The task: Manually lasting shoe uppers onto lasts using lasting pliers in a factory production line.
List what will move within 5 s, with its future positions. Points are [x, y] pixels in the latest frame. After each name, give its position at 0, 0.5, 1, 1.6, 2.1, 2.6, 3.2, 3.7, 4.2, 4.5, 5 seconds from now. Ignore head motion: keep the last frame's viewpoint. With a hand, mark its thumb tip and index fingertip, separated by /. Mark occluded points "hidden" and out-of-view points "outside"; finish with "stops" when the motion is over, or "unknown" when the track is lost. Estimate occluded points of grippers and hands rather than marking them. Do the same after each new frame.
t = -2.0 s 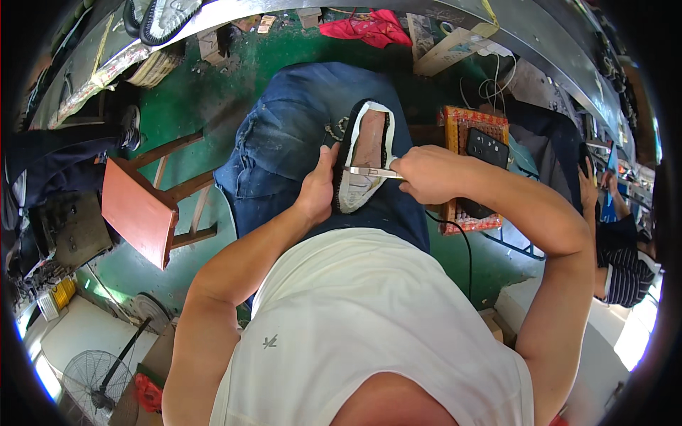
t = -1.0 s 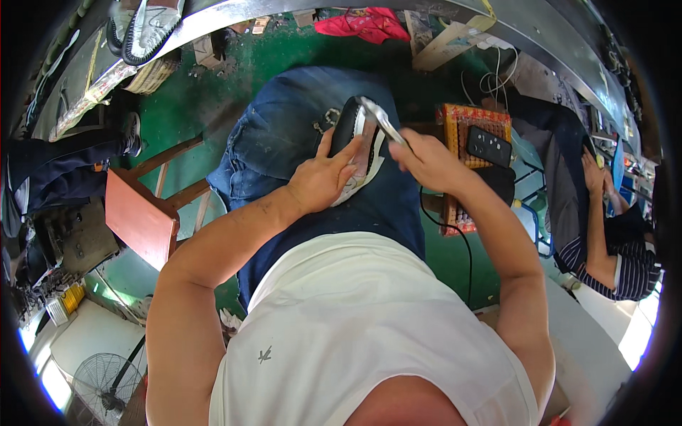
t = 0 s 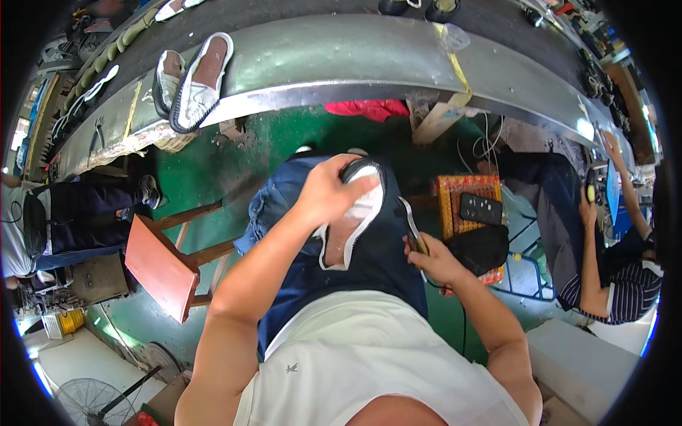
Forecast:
metal lasting pliers: [415, 234] [383, 236] [381, 234] [399, 221] [369, 227] [403, 176] [373, 166] [377, 165] [381, 165] [360, 170] [369, 209]
black and olive shoe on last: [352, 215] [363, 229] [361, 222] [363, 222] [362, 224] [333, 63] outside stops
black and olive shoe on last: hidden hidden hidden hidden hidden outside outside outside outside outside [285, 49]
black and olive shoe on last: hidden hidden hidden hidden hidden outside outside outside outside outside [226, 67]
left hand: [368, 189]/[358, 166] [340, 227]/[342, 213] [352, 221]/[342, 198] [359, 227]/[366, 202] [355, 240]/[338, 207] [311, 71]/[302, 56] outside outside outside outside/[261, 4] [292, 54]/[277, 21]
right hand: [410, 250]/[406, 245] [400, 259]/[400, 247] [386, 253]/[392, 247] [397, 229]/[390, 240] [376, 237]/[387, 235] [407, 192]/[401, 196] [377, 173]/[383, 183] [380, 165]/[373, 164] [369, 163]/[369, 171] [364, 177]/[364, 191] [362, 227]/[360, 223]

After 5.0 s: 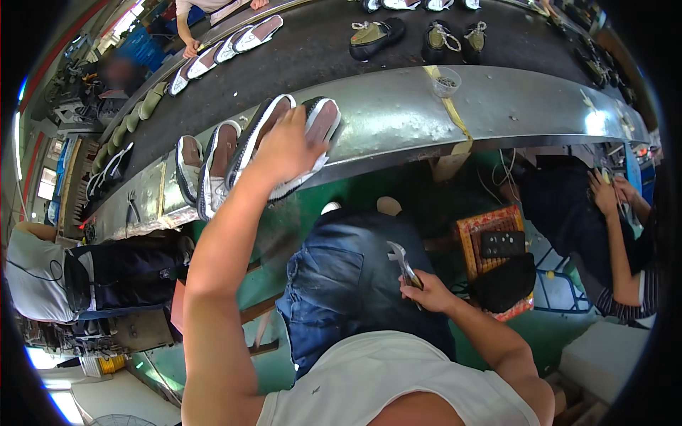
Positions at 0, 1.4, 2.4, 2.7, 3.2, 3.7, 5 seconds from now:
metal lasting pliers: [407, 271] [384, 258] [397, 292] [396, 311] [404, 222] [411, 271] [415, 280]
black and olive shoe on last: [309, 144] [363, 274] [373, 310] [374, 314] [381, 271] [377, 289] [386, 279]
left hand: [315, 143]/[294, 109] [355, 247]/[354, 229] [366, 331]/[370, 281] [364, 259]/[371, 266] [381, 291]/[366, 258] [365, 302]/[375, 283] [382, 295]/[384, 272]
right hand: [402, 289]/[401, 284] [390, 279]/[394, 279] [384, 340]/[391, 289] [384, 338]/[387, 305] [381, 273]/[396, 234] [403, 299]/[406, 286] [425, 294]/[432, 291]

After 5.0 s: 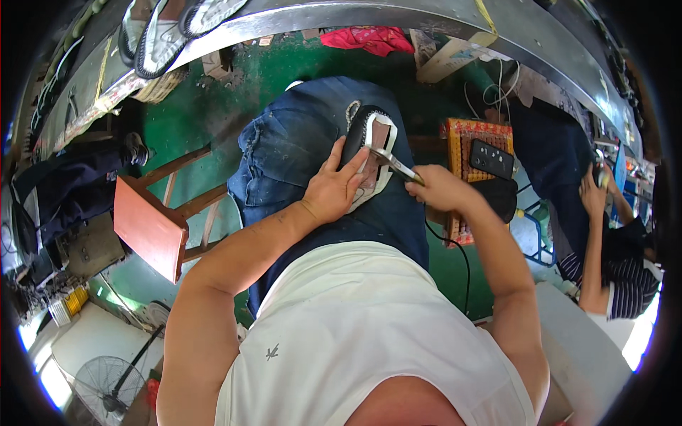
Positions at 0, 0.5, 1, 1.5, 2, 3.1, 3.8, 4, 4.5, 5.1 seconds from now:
metal lasting pliers: [399, 167] [384, 148] [428, 176] [400, 187] [379, 184] [393, 156] [410, 173] [407, 164] [406, 159] [411, 168]
black and olive shoe on last: [368, 158] [366, 164] [353, 139] [367, 173] [362, 170] [369, 171] [366, 82] outside outside outside
black and olive shoe on last: [213, 13] [213, 13] [213, 13] [213, 13] [213, 13] [213, 13] [213, 13] [213, 13] [213, 13] [332, 149]
left hand: [358, 178]/[365, 149] [357, 190]/[344, 157] [340, 168]/[332, 101] [345, 160]/[351, 149] [346, 163]/[341, 147] [365, 180]/[368, 148] [336, 93]/[324, 51] outside outside [335, 104]/[325, 72]
right hand: [409, 186]/[417, 185] [391, 167]/[404, 170] [422, 191]/[415, 193] [414, 214]/[407, 193] [385, 205]/[390, 197] [390, 154]/[396, 174] [416, 172]/[401, 185] [410, 166]/[400, 181] [410, 161]/[398, 177] [399, 188]/[396, 178]

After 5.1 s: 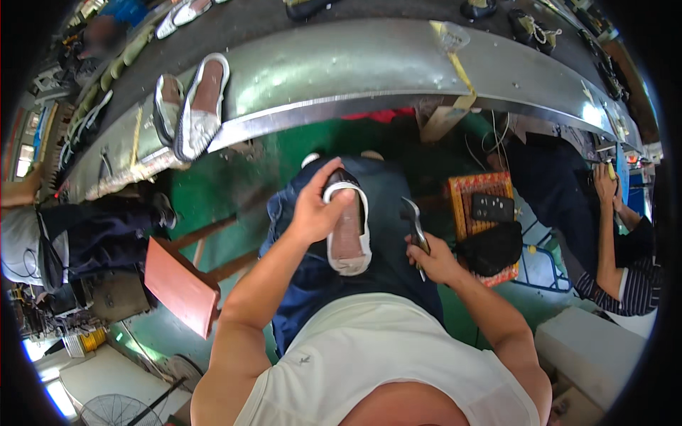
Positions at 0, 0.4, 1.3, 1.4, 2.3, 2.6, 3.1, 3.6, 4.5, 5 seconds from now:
metal lasting pliers: [418, 232] [375, 222] [382, 205] [379, 203] [397, 218] [420, 247] [375, 242] [382, 211] [384, 235] [430, 233]
black and olive shoe on last: [347, 224] [351, 232] [364, 243] [363, 242] [368, 232] [375, 231] [368, 230] [373, 221] [371, 222] [362, 218]
left hand: [347, 188]/[337, 159] [340, 198]/[340, 180] [356, 260]/[342, 212] [356, 258]/[342, 208] [350, 232]/[353, 230] [362, 261]/[361, 221] [342, 227]/[355, 223] [353, 223]/[350, 209] [371, 262]/[346, 222] [366, 177]/[360, 170]
right hand: [408, 251]/[406, 242] [375, 243]/[373, 243] [367, 228]/[367, 211] [364, 229]/[366, 208] [385, 242]/[393, 225] [417, 263]/[413, 252] [401, 257]/[405, 253] [397, 231]/[402, 219] [391, 248]/[403, 255] [426, 245]/[421, 245]

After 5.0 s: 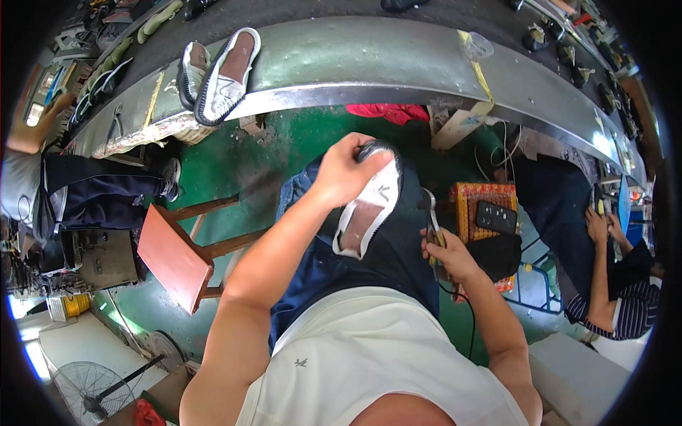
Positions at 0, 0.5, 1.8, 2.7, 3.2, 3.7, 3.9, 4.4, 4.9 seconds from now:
metal lasting pliers: [433, 227] [402, 233] [406, 231] [416, 222] [393, 221] [423, 204] [418, 215] [409, 194] [408, 197]
black and olive shoe on last: [368, 202] [380, 224] [383, 220] [384, 216] [385, 217] [380, 218] [368, 147] outside outside
left hand: [377, 160]/[371, 154] [360, 218]/[360, 205] [378, 231]/[369, 194] [376, 225]/[382, 196] [379, 230]/[361, 196] [367, 239]/[360, 201] [345, 173]/[345, 132] outside [247, 43]/[227, 41]
right hand: [427, 238]/[423, 239] [422, 257]/[417, 243] [416, 242]/[422, 233] [411, 231]/[413, 242] [398, 225]/[408, 228] [424, 204]/[414, 221] [422, 211]/[412, 226] [413, 192]/[403, 211] [411, 200]/[403, 216]

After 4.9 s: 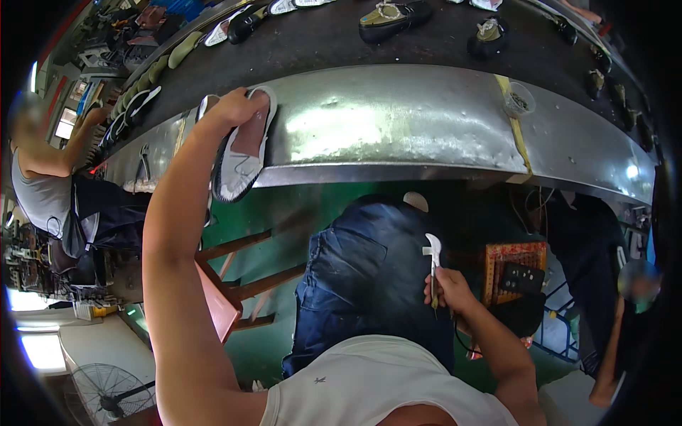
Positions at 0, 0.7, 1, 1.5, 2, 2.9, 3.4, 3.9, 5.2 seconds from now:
metal lasting pliers: [435, 266] [410, 291] [407, 278] [421, 284] [420, 294] [428, 270] [412, 314] [400, 313] [424, 265]
black and olive shoe on last: [244, 144] [384, 284] [379, 284] [391, 321] [394, 313] [398, 292] [407, 293] [399, 294] [403, 280]
left hand: [269, 100]/[249, 93] [381, 261]/[376, 229] [377, 261]/[376, 230] [390, 335]/[386, 295] [384, 330]/[391, 284] [377, 312]/[393, 278] [394, 327]/[385, 283] [382, 308]/[385, 287] [395, 296]/[408, 275]
right hand: [437, 270]/[428, 284] [404, 317]/[400, 309] [405, 299]/[409, 290] [403, 307]/[405, 291] [397, 328]/[411, 290] [420, 301]/[427, 280] [438, 328]/[436, 313] [419, 334]/[427, 329] [431, 276]/[439, 282]

